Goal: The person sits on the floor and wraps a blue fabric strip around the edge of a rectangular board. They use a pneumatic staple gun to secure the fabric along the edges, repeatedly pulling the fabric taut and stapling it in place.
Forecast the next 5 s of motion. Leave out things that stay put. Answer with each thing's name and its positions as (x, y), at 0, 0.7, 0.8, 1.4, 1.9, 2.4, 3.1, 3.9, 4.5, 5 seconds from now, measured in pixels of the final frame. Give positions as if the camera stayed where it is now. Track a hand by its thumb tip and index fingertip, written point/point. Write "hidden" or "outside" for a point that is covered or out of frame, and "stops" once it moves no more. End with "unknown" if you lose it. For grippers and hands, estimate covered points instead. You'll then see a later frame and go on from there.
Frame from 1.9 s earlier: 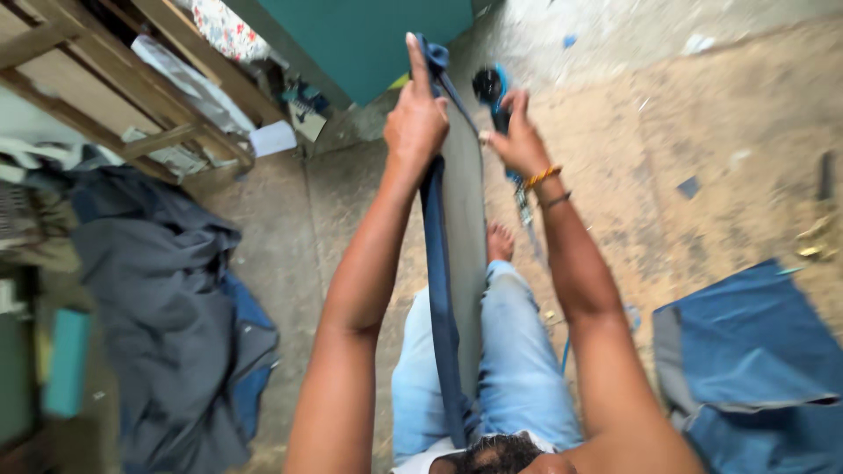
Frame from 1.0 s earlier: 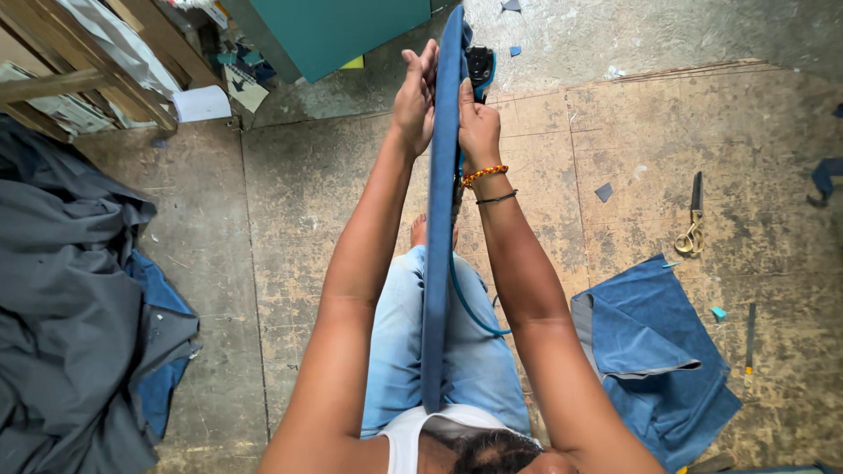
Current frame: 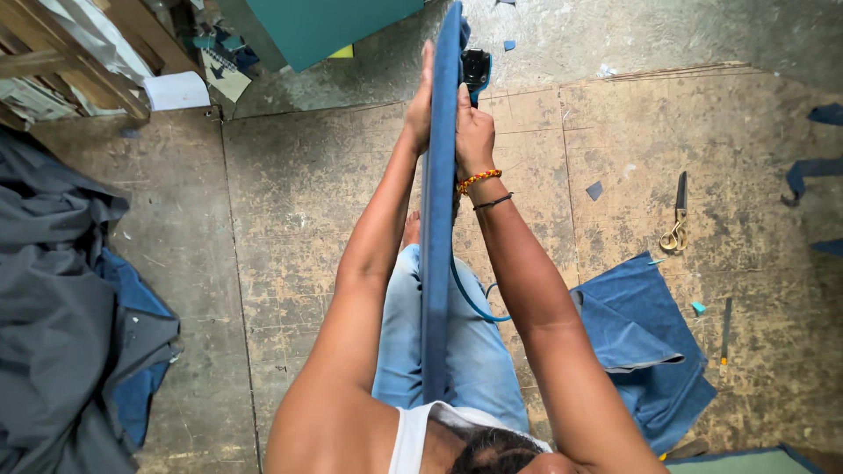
board covered in blue fabric: (440, 198) (439, 198) (436, 197) (415, 226) (414, 228) (419, 226) (443, 215) (440, 203) (442, 229) (443, 206)
blue pneumatic staple gun: (476, 78) (472, 81) (469, 80) (462, 115) (460, 102) (484, 115) (478, 131) (482, 108) stops
left hand: (427, 55)/(428, 20) (447, 75)/(442, 31) (455, 89)/(446, 40) (391, 117)/(380, 57) (392, 118)/(384, 57) (408, 120)/(399, 54) (416, 81)/(424, 58) (418, 107)/(436, 98) (460, 154)/(458, 112) (448, 102)/(445, 58)
right hand: (465, 81)/(447, 119) (458, 83)/(445, 123) (454, 84)/(442, 119) (459, 140)/(478, 106) (464, 126)/(460, 112) (473, 134)/(491, 113) (467, 129)/(451, 143) (468, 107)/(452, 149) (467, 120)/(446, 141) (468, 118)/(449, 153)

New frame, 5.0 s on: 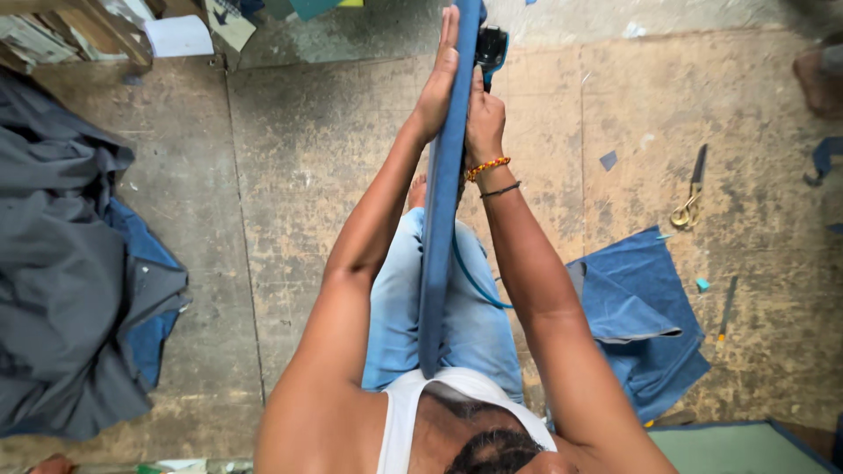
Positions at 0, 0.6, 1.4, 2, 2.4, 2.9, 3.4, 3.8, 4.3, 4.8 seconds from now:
board covered in blue fabric: (448, 158) (415, 182) (408, 190) (420, 187) (445, 172) (447, 169) (446, 160) (443, 166) (448, 163) (430, 188)
blue pneumatic staple gun: (490, 58) (467, 93) (442, 93) (477, 105) (485, 116) (482, 110) (486, 92) (484, 91) (482, 96) (456, 117)
left hand: (457, 43)/outside (404, 104)/(396, 43) (378, 113)/(374, 52) (405, 118)/(399, 54) (427, 97)/(427, 61) (429, 120)/(435, 90) (427, 109)/(435, 93) (463, 146)/(461, 103) (448, 103)/(442, 61) (425, 134)/(415, 81)
right hand: (478, 65)/(456, 103) (453, 118)/(472, 95) (447, 123)/(446, 108) (459, 132)/(483, 95) (472, 121)/(457, 143) (472, 117)/(458, 130) (473, 107)/(457, 140) (470, 112)/(452, 133) (470, 108)/(450, 135) (442, 141)/(453, 125)

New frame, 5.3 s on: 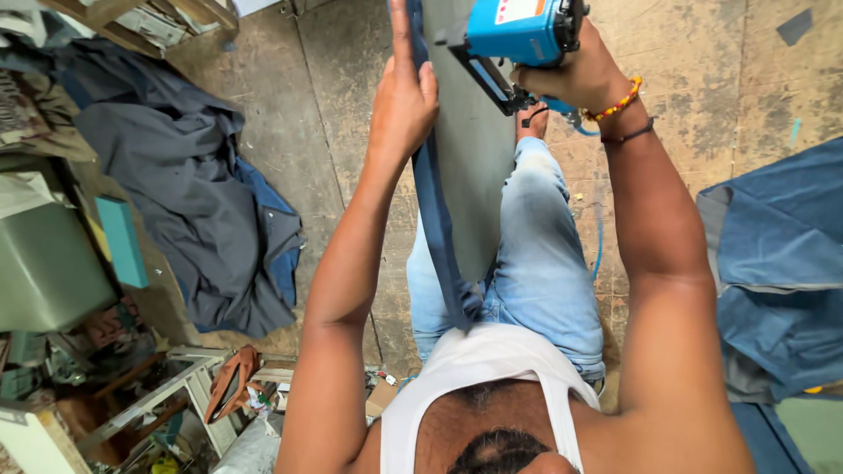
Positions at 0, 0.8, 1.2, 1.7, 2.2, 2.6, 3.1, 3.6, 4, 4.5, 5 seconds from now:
board covered in blue fabric: (458, 132) (457, 132) (458, 129) (482, 119) (484, 122) (480, 111) (486, 101) (484, 122) (488, 108) (470, 132) (468, 158)
blue pneumatic staple gun: (516, 42) (499, 59) (499, 58) (554, 86) (518, 115) (510, 108) (524, 77) (532, 77) (523, 79) (507, 83) (555, 123)
left hand: (426, 69)/(388, 4) (422, 84)/(382, 1) (431, 87)/(386, 2) (507, 47)/outside (453, 122)/(460, 75) (457, 135)/(462, 86) (451, 86)/(466, 54) (480, 140)/(471, 89) (458, 69)/(463, 25) (478, 136)/(452, 87) (447, 144)/(411, 96)
right hand: (523, 80)/(525, 47) (512, 96)/(511, 78) (513, 89)/(507, 68) (516, 116)/(521, 121) (496, 134)/(495, 150) (502, 116)/(487, 132) (507, 96)/(497, 135) (516, 106)/(501, 128) (508, 106)/(493, 134) (488, 115)/(484, 120) (544, 143)/(566, 120)

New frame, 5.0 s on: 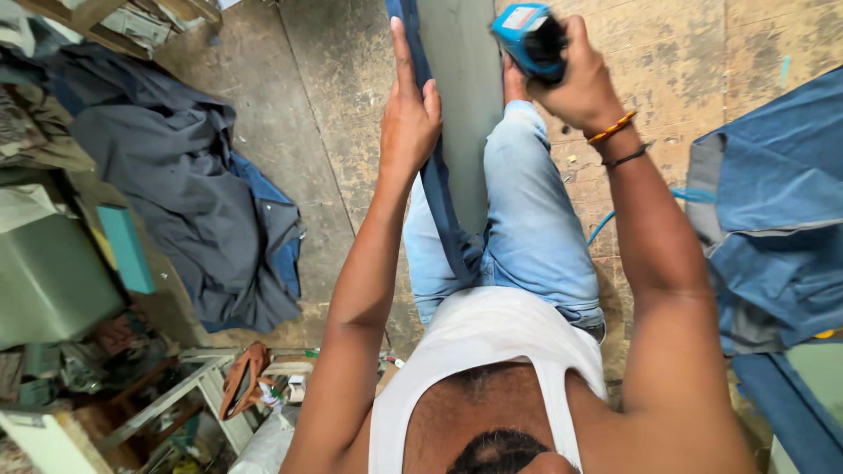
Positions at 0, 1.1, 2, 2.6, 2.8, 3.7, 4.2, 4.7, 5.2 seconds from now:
board covered in blue fabric: (452, 92) (449, 109) (465, 90) (467, 81) (474, 94) (472, 99) (442, 117) (447, 136) (449, 136)
blue pneumatic staple gun: (535, 47) (493, 71) (497, 107) (503, 66) (514, 68) (515, 78) (493, 93) (514, 101) (475, 104)
left hand: (430, 82)/(388, 27) (432, 95)/(383, 20) (443, 129)/(448, 89) (449, 80)/(447, 40) (455, 111)/(447, 67) (465, 100)/(453, 55) (446, 124)/(409, 82) (421, 125)/(380, 82) (425, 136)/(378, 82)
right hand: (526, 71)/(545, 41) (502, 100)/(497, 72) (488, 125)/(481, 141) (494, 93)/(484, 126) (505, 97)/(490, 124) (502, 104)/(493, 125) (477, 130)/(480, 121) (521, 127)/(521, 93) (496, 127)/(494, 111)

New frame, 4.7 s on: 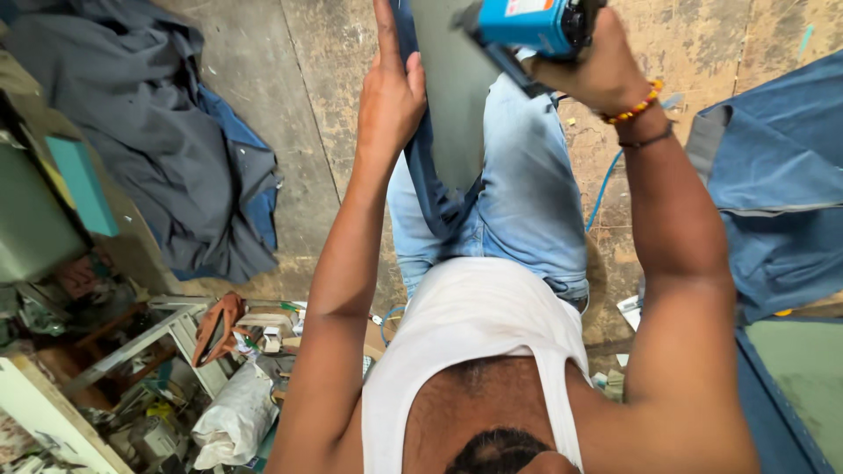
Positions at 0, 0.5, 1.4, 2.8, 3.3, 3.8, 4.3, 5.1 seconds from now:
board covered in blue fabric: (445, 72) (447, 73) (452, 76) (460, 87) (467, 81) (443, 103) (439, 116) (430, 96)
blue pneumatic staple gun: (527, 33) (481, 35) (543, 47) (503, 63) (500, 66) (502, 95) (502, 102) (471, 114)
left hand: (416, 57)/outside (419, 71)/outside (462, 45)/outside (463, 150)/(454, 105) (457, 101)/(447, 54) (438, 123)/(417, 71) (420, 121)/(393, 65) (427, 138)/(385, 65)
right hand: (531, 67)/(536, 23) (502, 66)/(501, 46) (517, 85)/(539, 60) (481, 96)/(479, 94) (480, 101)/(479, 100) (490, 121)/(504, 88) (516, 137)/(512, 112) (491, 145)/(486, 132)

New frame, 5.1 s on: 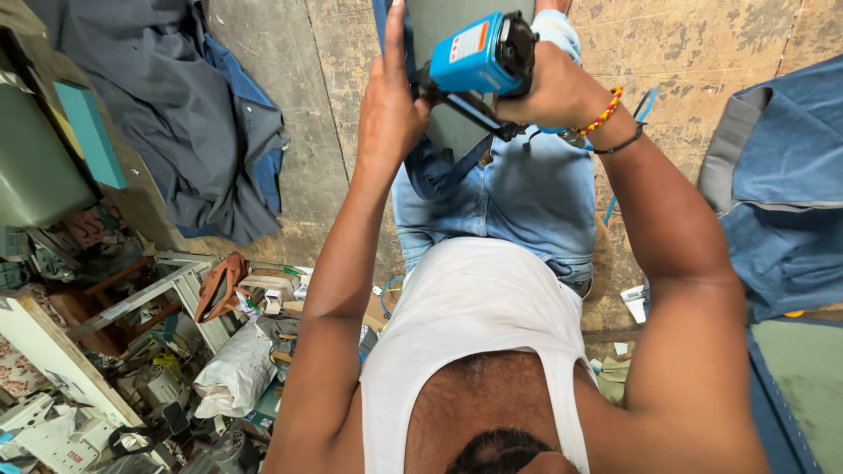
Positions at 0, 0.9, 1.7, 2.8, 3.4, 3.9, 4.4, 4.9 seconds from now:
board covered in blue fabric: (439, 46) (470, 95) (462, 87) hidden (460, 45) (456, 16) (458, 12) (329, 27)
blue pneumatic staple gun: (481, 68) (620, 167) (522, 157) (743, 187) (648, 230) (642, 230) (637, 230) (714, 144)
left hand: (434, 96)/(391, 6) (455, 119)/(471, 94) (455, 101)/(467, 83) unknown
right hand: (500, 105)/(496, 90) (605, 183)/(594, 179) (510, 174)/(495, 170) (718, 191)/(725, 192) (626, 244)/(642, 236) (621, 246)/(652, 239) (620, 243)/(647, 236) (684, 165)/(731, 148)

